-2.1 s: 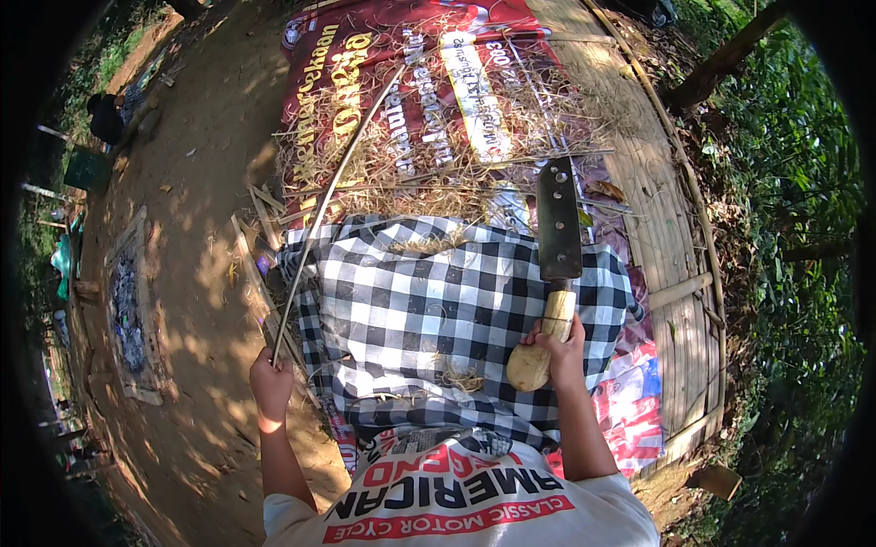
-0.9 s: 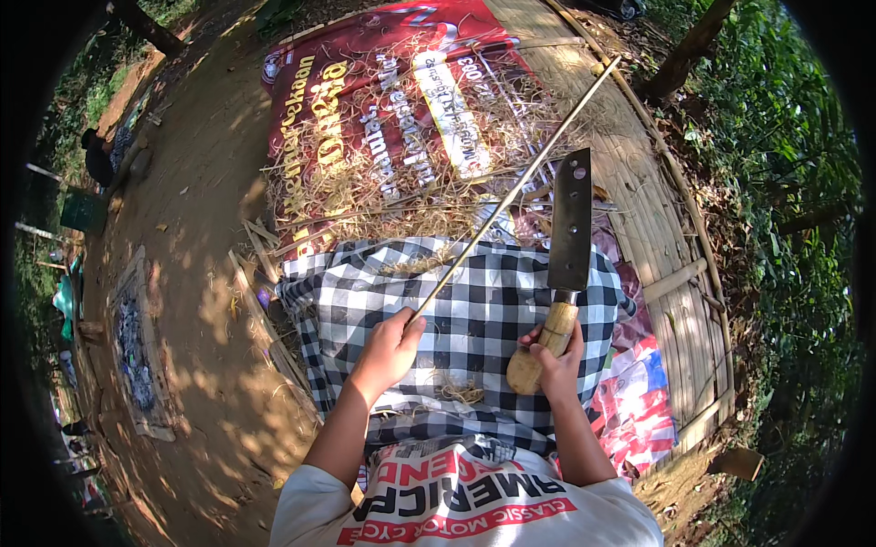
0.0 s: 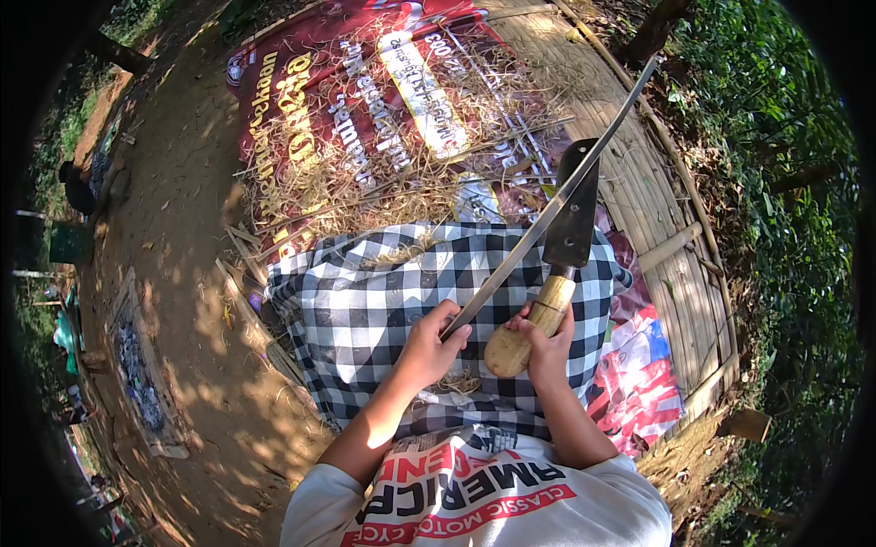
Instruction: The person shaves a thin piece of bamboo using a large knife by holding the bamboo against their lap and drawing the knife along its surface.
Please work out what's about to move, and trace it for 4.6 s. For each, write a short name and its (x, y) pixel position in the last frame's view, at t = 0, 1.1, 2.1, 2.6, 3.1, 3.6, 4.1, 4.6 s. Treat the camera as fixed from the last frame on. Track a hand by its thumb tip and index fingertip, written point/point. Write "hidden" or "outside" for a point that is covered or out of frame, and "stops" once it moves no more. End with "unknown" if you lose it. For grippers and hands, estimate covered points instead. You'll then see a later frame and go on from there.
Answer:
large knife with wooden handle: (567, 249) (545, 260) (514, 260) (486, 263) (502, 253) (437, 282) (385, 323) (399, 318)
long thin bamboo strip: (557, 202) (486, 249) (454, 242) (449, 239) (456, 227) (448, 229) (444, 217) (437, 217)
left hand: (469, 325)/(464, 324) (401, 375)/(384, 343) (349, 360)/(337, 367) (354, 349)/(337, 370) (356, 349)/(342, 369) (360, 347)/(343, 369) (358, 349)/(347, 371) (358, 351)/(352, 374)
right hand: (520, 320)/(543, 296) (510, 342)/(530, 316) (489, 349)/(508, 319) (482, 345)/(490, 319) (494, 334)/(497, 309) (468, 373)/(466, 334) (429, 366)/(439, 326) (452, 344)/(461, 308)

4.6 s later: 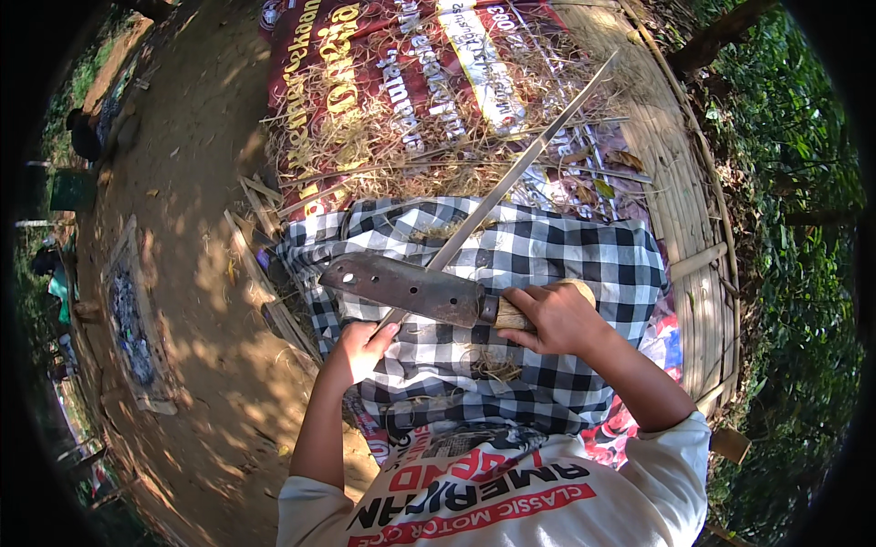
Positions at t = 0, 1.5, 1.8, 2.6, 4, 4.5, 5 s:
large knife with wooden handle: (449, 298) (544, 188) (449, 259) (494, 197) (536, 192) (540, 195) (556, 197)
long thin bamboo strip: (495, 194) (486, 188) (485, 187) (493, 178) (491, 189) (486, 178) (489, 169)
right hand: (505, 332)/(515, 294) (581, 240)/(597, 219) (499, 293)/(513, 262) (530, 241)/(548, 216) (538, 267)/(543, 241) (543, 277)/(545, 251) (565, 274)/(566, 247)

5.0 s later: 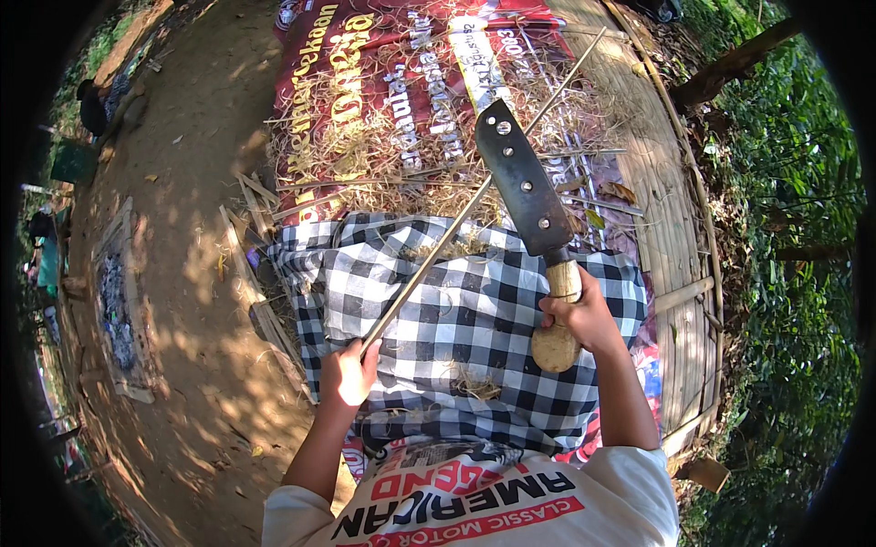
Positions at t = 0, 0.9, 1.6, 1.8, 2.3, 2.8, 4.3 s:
large knife with wooden handle: (543, 226) (548, 229) (530, 248) (513, 257) (512, 255) (536, 238) (502, 285)
long thin bamboo strip: (480, 193) (487, 199) (480, 223) (504, 189) (499, 197) (485, 206) (486, 194)
right hand: (547, 301)/(550, 275) (564, 306)/(563, 279) (548, 320)/(543, 292) (530, 332)/(526, 306) (537, 328)/(535, 297) (529, 322)/(531, 290) (519, 370)/(528, 316)

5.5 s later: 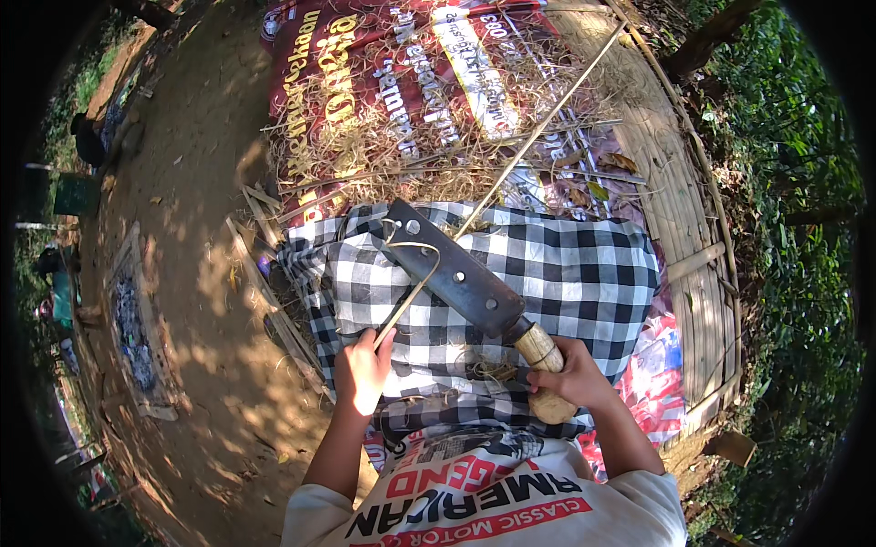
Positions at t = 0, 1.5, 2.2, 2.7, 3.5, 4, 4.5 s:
large knife with wooden handle: (490, 305) (484, 316) (577, 288) (618, 287) (706, 225) (575, 218) (419, 295)
long thin bamboo strip: (490, 194) (474, 188) (434, 163) (374, 270) (462, 302) (458, 207) (434, 189)
left hand: (391, 331)/(378, 347) (402, 346)/(384, 353) (506, 301)/(520, 314) (532, 337)/(531, 319) (313, 318)/(301, 294) (363, 343)/(344, 345) (378, 337)/(364, 345)
right hand: (528, 378)/(527, 358) (520, 391)/(515, 376) (541, 379)/(550, 368) (578, 366)/(591, 357) (679, 288)/(690, 278) (584, 319)/(599, 296) (490, 315)/(485, 290)

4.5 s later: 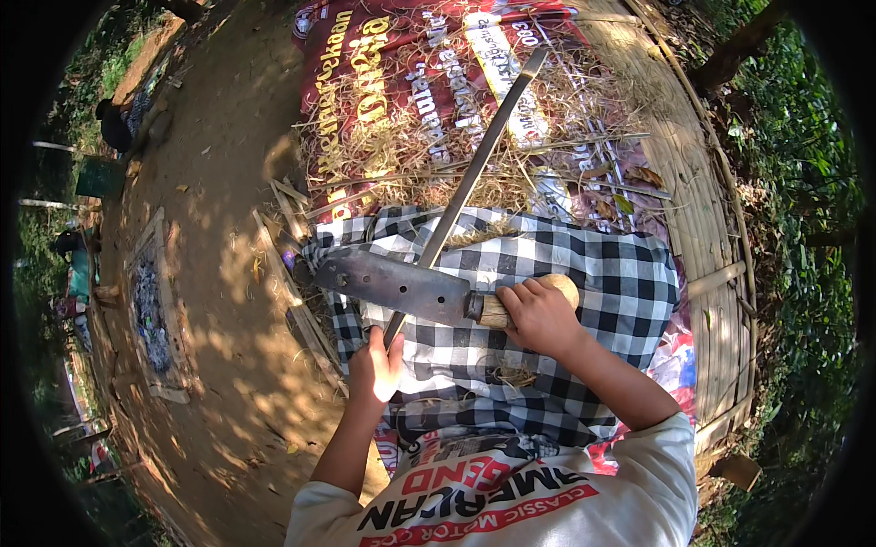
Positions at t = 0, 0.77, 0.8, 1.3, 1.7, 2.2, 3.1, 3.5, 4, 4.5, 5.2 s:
large knife with wooden handle: (442, 298) (583, 152) (597, 142) (442, 262) (476, 245) (510, 187) (550, 154) (486, 204) (512, 164) (647, 131) (588, 106)
long thin bamboo strip: (461, 194) (468, 208) (469, 205) (465, 187) (469, 198) (470, 197) (472, 202) (482, 176) (467, 195) (464, 170) (468, 174)
right hand: (511, 321)/(507, 296) (607, 216)/(614, 199) (617, 204)/(626, 189) (517, 277)/(518, 258) (548, 249)/(546, 229) (566, 236)/(568, 217) (592, 186)/(599, 177) (557, 228)/(556, 210) (564, 207)/(568, 190) (627, 177)/(632, 180) (581, 173)/(590, 160)

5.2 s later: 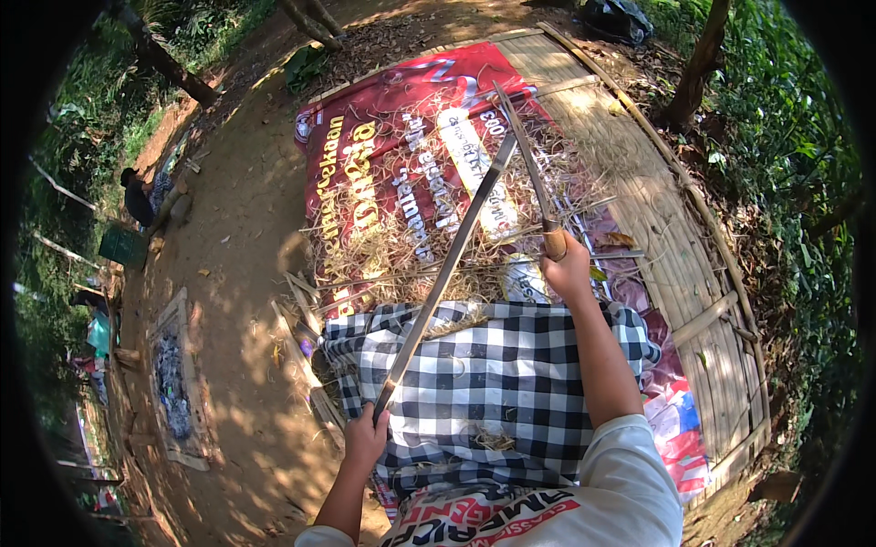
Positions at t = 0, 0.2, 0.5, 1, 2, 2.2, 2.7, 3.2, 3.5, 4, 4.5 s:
large knife with wooden handle: (541, 191) (485, 227) (454, 271) (417, 347) (447, 301) (447, 306) (473, 277) (469, 263) (536, 213) (531, 201) (522, 208)
long thin bamboo strip: (446, 271) (445, 279) (446, 297) (429, 329) (427, 330) (425, 334) (421, 334) (429, 326) (425, 335) (427, 324) (436, 327)
left hand: (387, 412)/(376, 414) (386, 414)/(375, 418) (383, 414)/(378, 420) (387, 415)/(379, 423) (389, 415)/(382, 425) (387, 417)/(380, 428) (387, 419)/(381, 431) (388, 415)/(383, 424) (387, 415)/(381, 424) (386, 413)/(382, 424) (384, 415)/(376, 429)
right hand: (543, 255)/(550, 242) (523, 279)/(524, 259) (510, 301)/(509, 282) (478, 356)/(478, 341) (503, 321)/(502, 303) (508, 316)/(504, 302) (526, 287)/(525, 274) (524, 285)/(520, 273) (561, 248)/(568, 243) (533, 259)/(537, 257) (539, 273)/(531, 266)

